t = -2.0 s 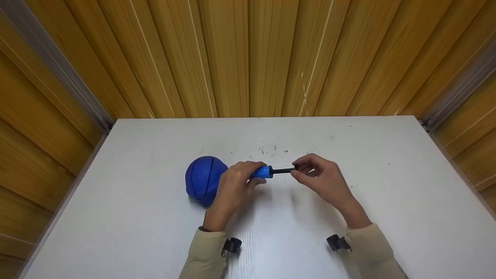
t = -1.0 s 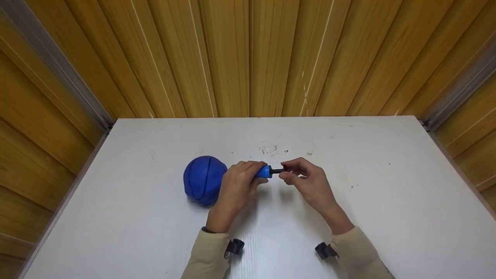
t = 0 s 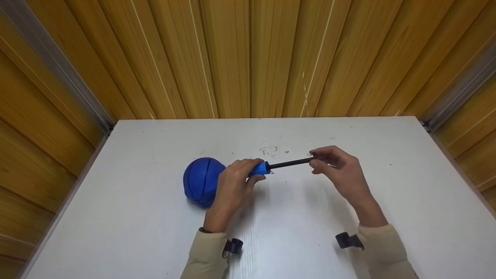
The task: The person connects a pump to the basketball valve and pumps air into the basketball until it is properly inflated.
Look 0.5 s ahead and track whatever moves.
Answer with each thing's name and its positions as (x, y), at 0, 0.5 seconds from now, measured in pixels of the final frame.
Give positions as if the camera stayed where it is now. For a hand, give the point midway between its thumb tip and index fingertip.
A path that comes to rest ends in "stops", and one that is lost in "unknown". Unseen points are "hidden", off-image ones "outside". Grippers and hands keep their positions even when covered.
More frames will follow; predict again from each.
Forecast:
right hand: (314, 162) (284, 174)

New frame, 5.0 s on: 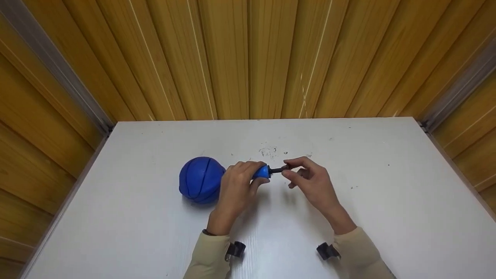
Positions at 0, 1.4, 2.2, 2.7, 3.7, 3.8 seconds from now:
right hand: (288, 172) (301, 168) (291, 173) (312, 161) (290, 172) (299, 169)

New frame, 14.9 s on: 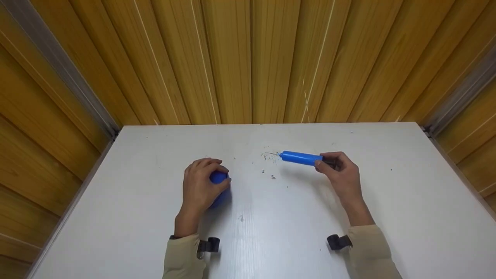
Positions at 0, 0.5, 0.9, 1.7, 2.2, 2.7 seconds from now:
blue hand pump with black plunger: (303, 159) (304, 161) (295, 170) (292, 174) stops
right hand: (322, 162) (323, 165) (312, 172) (307, 182) stops

